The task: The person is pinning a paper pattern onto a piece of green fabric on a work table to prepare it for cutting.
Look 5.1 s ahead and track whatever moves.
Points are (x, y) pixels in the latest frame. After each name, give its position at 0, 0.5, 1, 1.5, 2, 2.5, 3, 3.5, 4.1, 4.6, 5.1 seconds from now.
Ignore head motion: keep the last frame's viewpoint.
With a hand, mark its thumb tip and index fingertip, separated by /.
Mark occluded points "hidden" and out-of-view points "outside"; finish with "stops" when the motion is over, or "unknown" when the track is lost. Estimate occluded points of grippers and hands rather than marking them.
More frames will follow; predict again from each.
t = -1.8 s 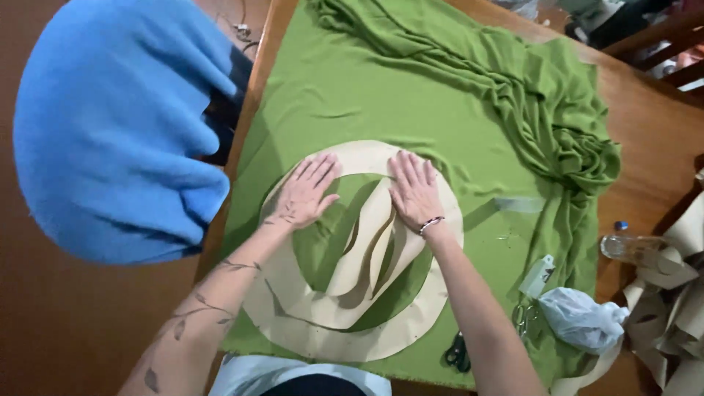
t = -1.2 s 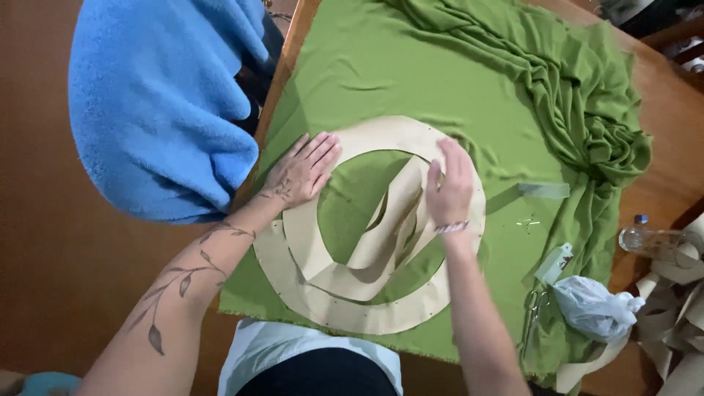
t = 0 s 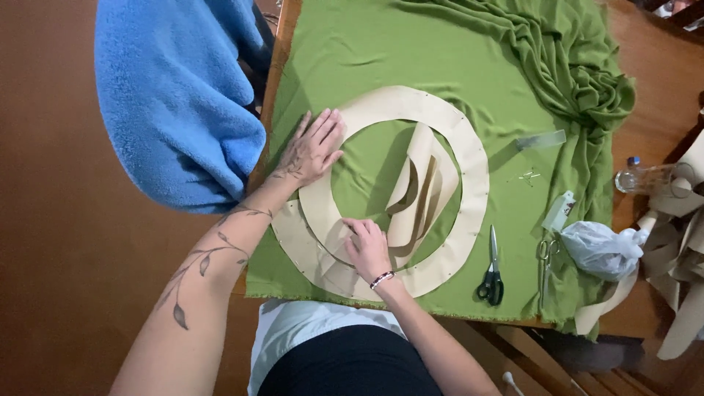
beige spiral paper pattern: (383, 194) (389, 191) (387, 195) (387, 197) (389, 195) (390, 199) (389, 196) (390, 197) (389, 198) (400, 202) (400, 203)
left hand: (345, 152)/(344, 122) (293, 197)/(303, 183) (317, 247)/(303, 216) (320, 248)/(305, 217) (327, 240)/(327, 213) (331, 239)/(326, 213) (336, 242)/(325, 211) (330, 213)/(321, 204) (333, 196)/(327, 172) (409, 222)/(405, 191) (377, 212)/(359, 189)
right hand: (349, 242)/(344, 223) (351, 238)/(345, 221) (346, 236)/(340, 218) (340, 241)/(341, 218) (335, 240)/(340, 220) (317, 168)/(318, 128) (314, 175)/(318, 128) (315, 175)/(318, 129) (431, 166)/(437, 152) (409, 222)/(409, 214) (417, 247)/(431, 234)

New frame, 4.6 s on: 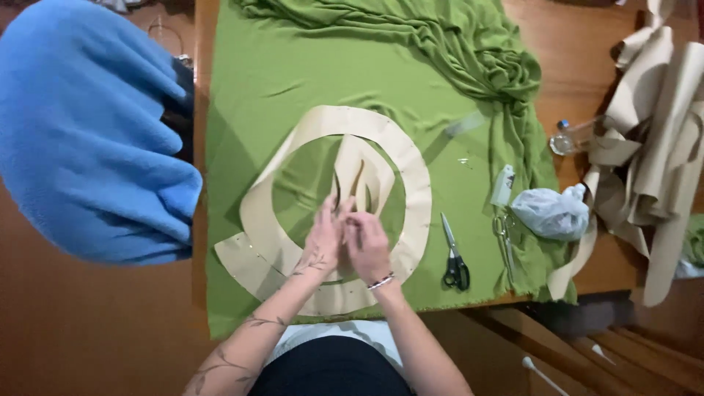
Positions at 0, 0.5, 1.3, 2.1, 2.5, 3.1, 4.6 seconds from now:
left hand: (347, 225)/(338, 198) (316, 223)/(297, 206) (293, 285)/(292, 272) (303, 286)/(296, 272) (313, 282)/(297, 273) (309, 282)/(297, 267) (335, 168)/(335, 163)
right hand: (348, 225)/(345, 218) (368, 248)/(375, 233) (377, 263)/(396, 244) (373, 265)/(400, 241) (375, 264)/(391, 243) (371, 263)/(395, 206) (377, 258)/(400, 200)

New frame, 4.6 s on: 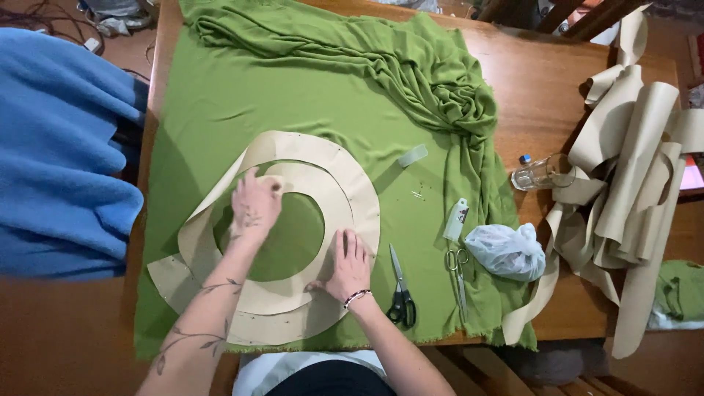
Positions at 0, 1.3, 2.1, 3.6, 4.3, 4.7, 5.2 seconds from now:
left hand: (276, 195)/(277, 190) (266, 252)/(257, 238) (231, 219)/(220, 213) (229, 212)/(224, 199) (248, 253)/(236, 219) (269, 255)/(254, 201) (251, 258)/(262, 191)
right hand: (310, 289)/(339, 231) (305, 293)/(338, 233) (304, 294)/(337, 233) (325, 251)/(316, 193) (323, 255)/(318, 193) (324, 255)/(316, 194) (326, 248)/(312, 193)

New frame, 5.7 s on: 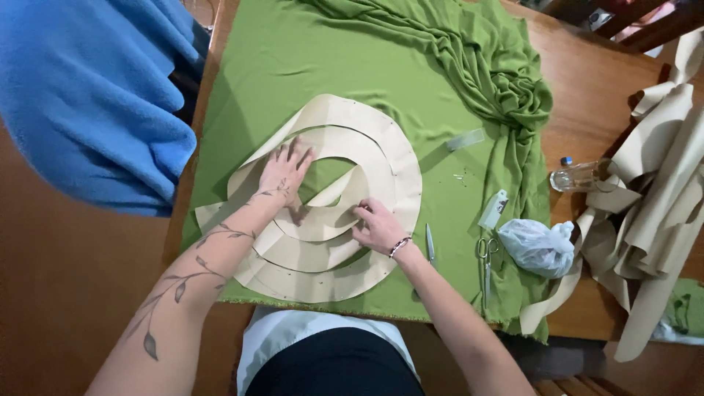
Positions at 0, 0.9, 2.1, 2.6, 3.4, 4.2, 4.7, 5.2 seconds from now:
left hand: (293, 207)/(313, 152) (309, 181)/(306, 180) (336, 204)/(339, 175) (327, 209)/(328, 170) (306, 229)/(301, 191) (285, 241)/(273, 205) (289, 215)/(278, 192) (357, 133)/(366, 126)
right hand: (352, 230)/(354, 216) (335, 240)/(353, 198) (339, 240)/(345, 197) (336, 238)/(345, 198) (334, 239)/(344, 200) (328, 228)/(346, 195) (360, 148)/(362, 129) (386, 137)/(379, 119)

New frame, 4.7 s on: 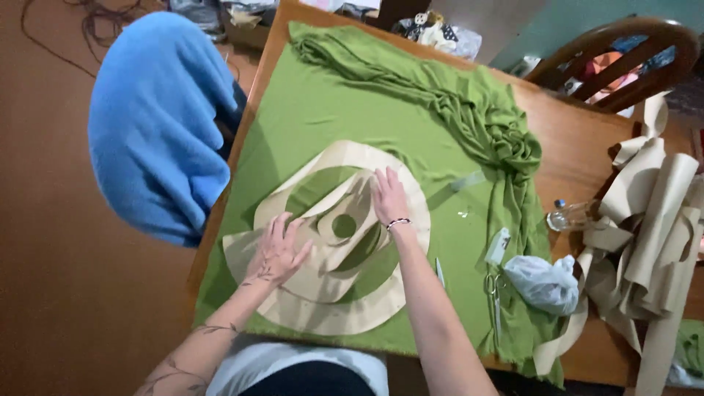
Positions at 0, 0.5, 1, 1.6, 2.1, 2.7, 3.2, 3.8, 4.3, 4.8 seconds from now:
beige spiral paper pattern: (336, 236) (348, 228) (350, 216) (345, 218) (343, 218) (343, 219) (341, 222) (339, 225) (349, 203) (348, 186)
small sewing pin: hidden hidden hidden hidden hidden hidden hidden hidden (470, 223) (423, 196)
left hand: (310, 241)/(301, 221) (371, 172)/(379, 166) (374, 171)/(376, 155) (351, 171)/(353, 150) (350, 169)/(351, 147) (332, 178)/(325, 153) (328, 179)/(324, 155) (329, 178)/(324, 154) (330, 174)/(327, 146) (329, 175)/(325, 144)
right hand: (373, 185)/(376, 169) (397, 176)/(391, 160) (371, 176)/(370, 148) (370, 177)/(367, 147) (359, 170)/(350, 143) (353, 180)/(350, 143) (378, 175)/(389, 149) (463, 225)/(471, 223) (469, 226)/(473, 229) (452, 207)/(455, 208)

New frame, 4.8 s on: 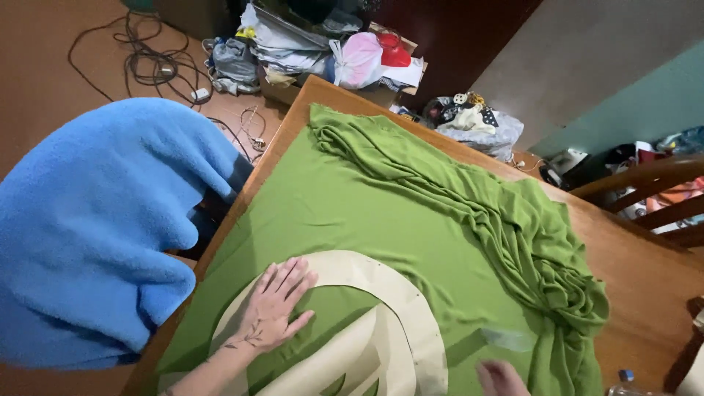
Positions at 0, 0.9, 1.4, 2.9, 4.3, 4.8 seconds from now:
beige spiral paper pattern: (336, 335) (319, 337) (318, 336) (330, 350) (327, 348) (312, 347)
small sewing pin: (438, 339) (326, 252) (323, 251) (351, 251) hidden hidden
small sewing pin: hidden hidden hidden hidden (379, 287) (304, 241)
left hand: (313, 311)/(316, 270) (319, 300)/(312, 268) (323, 306)/(315, 263) (333, 314)/(322, 264) (313, 302)/(313, 274) (313, 302)/(293, 271)
right hand: (477, 367)/(480, 366) (332, 254)/(330, 255) (332, 251)/(329, 253) (484, 374)/(490, 366) (384, 290)/(382, 286) (313, 242)/(312, 231)

